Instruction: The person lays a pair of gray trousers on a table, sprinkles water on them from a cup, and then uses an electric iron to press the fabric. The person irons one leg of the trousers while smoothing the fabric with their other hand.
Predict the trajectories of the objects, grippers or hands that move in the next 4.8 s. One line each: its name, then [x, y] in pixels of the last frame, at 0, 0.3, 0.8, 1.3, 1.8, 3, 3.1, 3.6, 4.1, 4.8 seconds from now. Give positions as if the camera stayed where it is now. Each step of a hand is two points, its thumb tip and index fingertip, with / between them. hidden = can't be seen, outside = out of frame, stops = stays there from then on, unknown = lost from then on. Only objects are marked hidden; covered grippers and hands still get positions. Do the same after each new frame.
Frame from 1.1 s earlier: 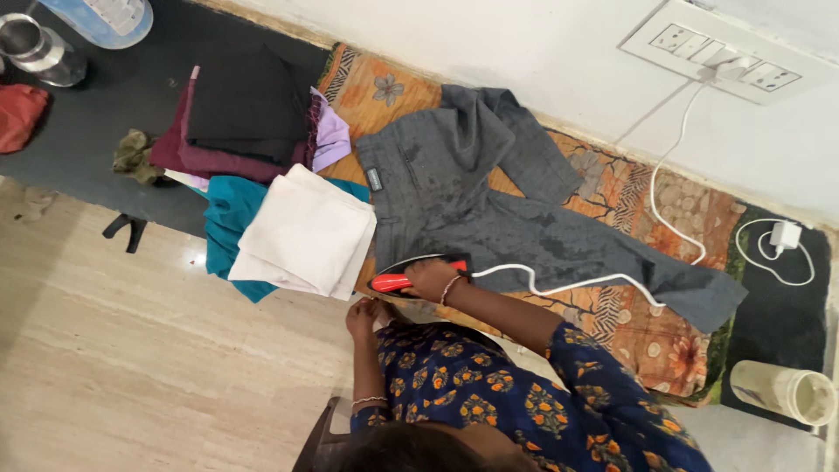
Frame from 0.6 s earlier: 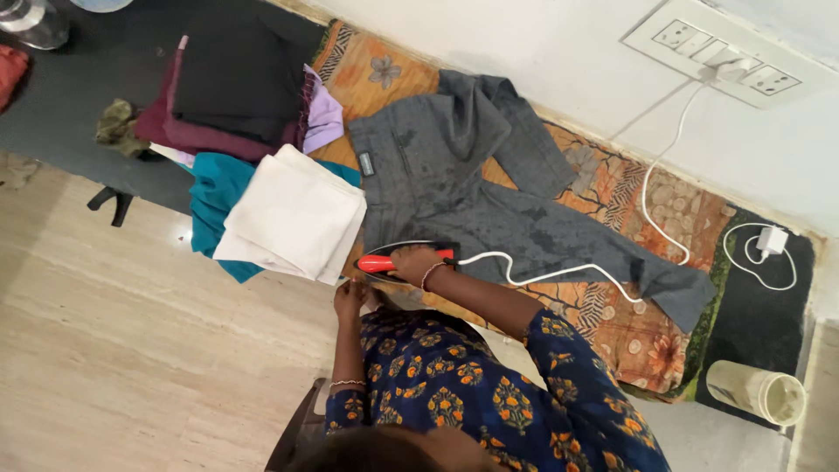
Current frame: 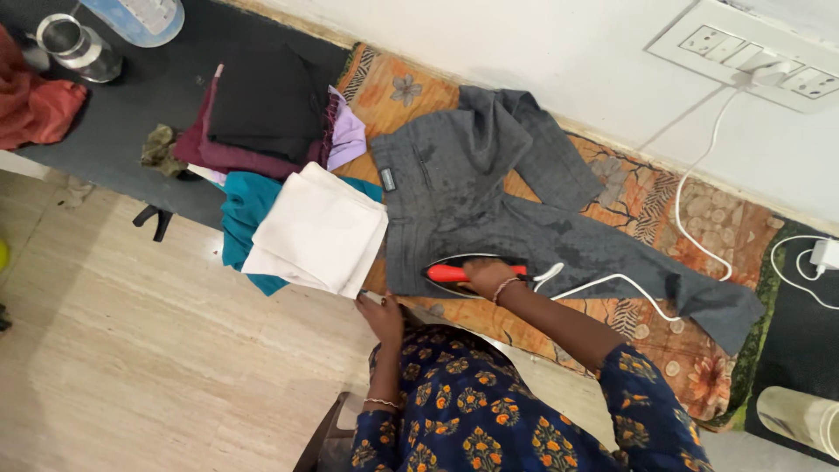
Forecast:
red and black electric iron: [476, 274] [521, 277] [531, 278] [467, 261] [447, 246] [523, 271] [536, 262] [584, 269] [560, 246] [561, 243]
left hand: [390, 286]/[356, 284] [419, 286]/[390, 271] [438, 282]/[408, 260] [438, 275]/[408, 253] [435, 266]/[401, 242] [456, 266]/[436, 237] [456, 266]/[436, 238] [453, 266]/[434, 236] [457, 268]/[437, 237] [451, 262]/[431, 232]
right hand: [460, 285]/[472, 273] [505, 287]/[517, 274] [513, 287]/[526, 272] [445, 266]/[463, 255] [427, 243]/[445, 230] [522, 252]/[536, 239] [533, 249]/[548, 237] [585, 252]/[603, 246] [549, 234]/[562, 219] [547, 240]/[556, 218]

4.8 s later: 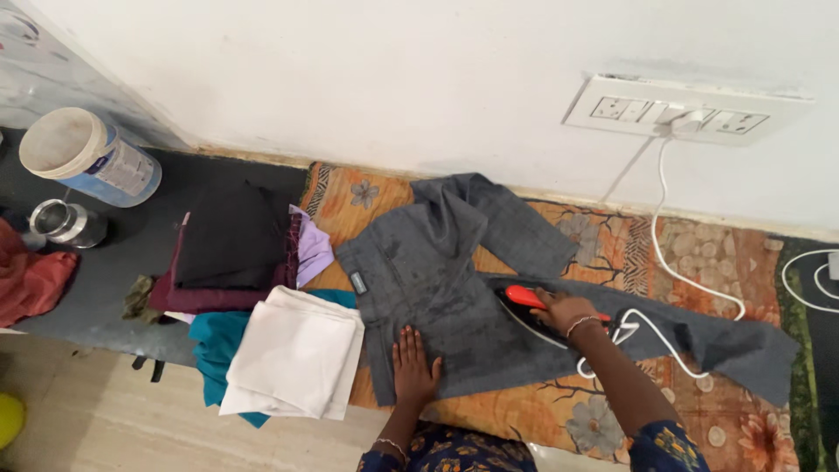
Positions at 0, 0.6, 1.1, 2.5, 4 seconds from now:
red and black electric iron: [547, 312] [589, 334] [611, 324] [465, 335] [452, 370]
left hand: [438, 354]/[413, 327] [440, 353]/[416, 326] [441, 357]/[416, 329] [411, 384]/[381, 354] [372, 384]/[356, 365]
right hand: [531, 312]/[536, 287] [572, 324]/[588, 300] [600, 309]/[622, 294] [448, 345]/[452, 321] [436, 387]/[437, 359]

